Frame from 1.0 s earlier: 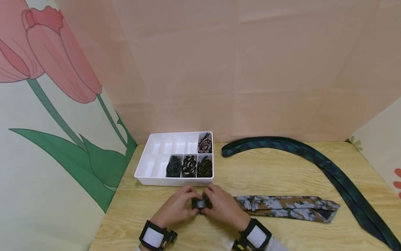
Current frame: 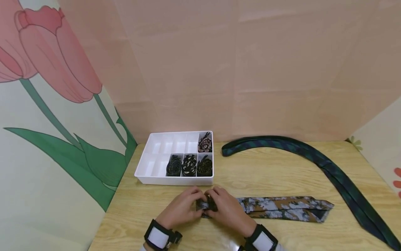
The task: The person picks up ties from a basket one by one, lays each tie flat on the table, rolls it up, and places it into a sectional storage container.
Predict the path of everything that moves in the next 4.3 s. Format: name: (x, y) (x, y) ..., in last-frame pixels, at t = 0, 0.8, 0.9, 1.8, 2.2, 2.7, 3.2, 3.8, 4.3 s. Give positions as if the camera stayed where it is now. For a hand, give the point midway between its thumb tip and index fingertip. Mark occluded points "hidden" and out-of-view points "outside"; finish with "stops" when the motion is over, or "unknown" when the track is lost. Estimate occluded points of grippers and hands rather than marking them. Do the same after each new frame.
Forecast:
left hand: (215, 207) (219, 206) (219, 208) (222, 210) (223, 211) (226, 213) (229, 212) stops
right hand: (216, 203) (220, 204) (220, 205) (224, 211) (225, 211) (228, 212) (230, 212) stops

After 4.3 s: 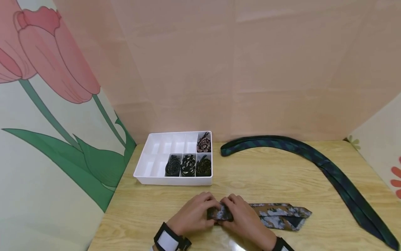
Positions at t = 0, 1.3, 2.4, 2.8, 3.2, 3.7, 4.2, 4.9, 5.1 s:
brown and blue floral tie: (264, 214) (226, 217) (226, 217) (226, 218) stops
left hand: (229, 215) (234, 218) (236, 219) (236, 219) (238, 219) (236, 220) (236, 221) (239, 220) (240, 220)
right hand: (230, 213) (232, 216) (235, 217) (234, 217) (235, 217) (236, 216) (235, 219) (242, 217) (240, 217)

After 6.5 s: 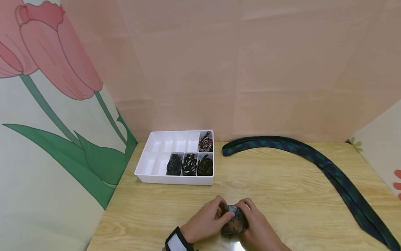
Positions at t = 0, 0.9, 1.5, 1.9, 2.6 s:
brown and blue floral tie: (234, 222) (220, 199) (216, 187) (196, 150) (191, 135)
left hand: (241, 211) (233, 196) (228, 186) (210, 150) (202, 135)
right hand: (244, 218) (236, 200) (235, 188) (225, 174) (221, 173)

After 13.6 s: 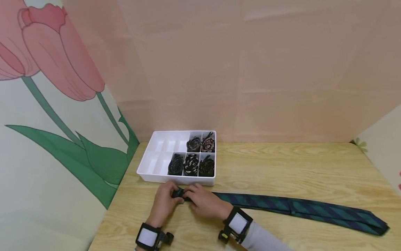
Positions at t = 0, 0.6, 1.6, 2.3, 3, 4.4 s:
left hand: (190, 195) (190, 196) (194, 197) (200, 200) (205, 201) (216, 205)
right hand: (197, 199) (193, 194) (197, 196) (203, 198) (206, 200) (217, 203)

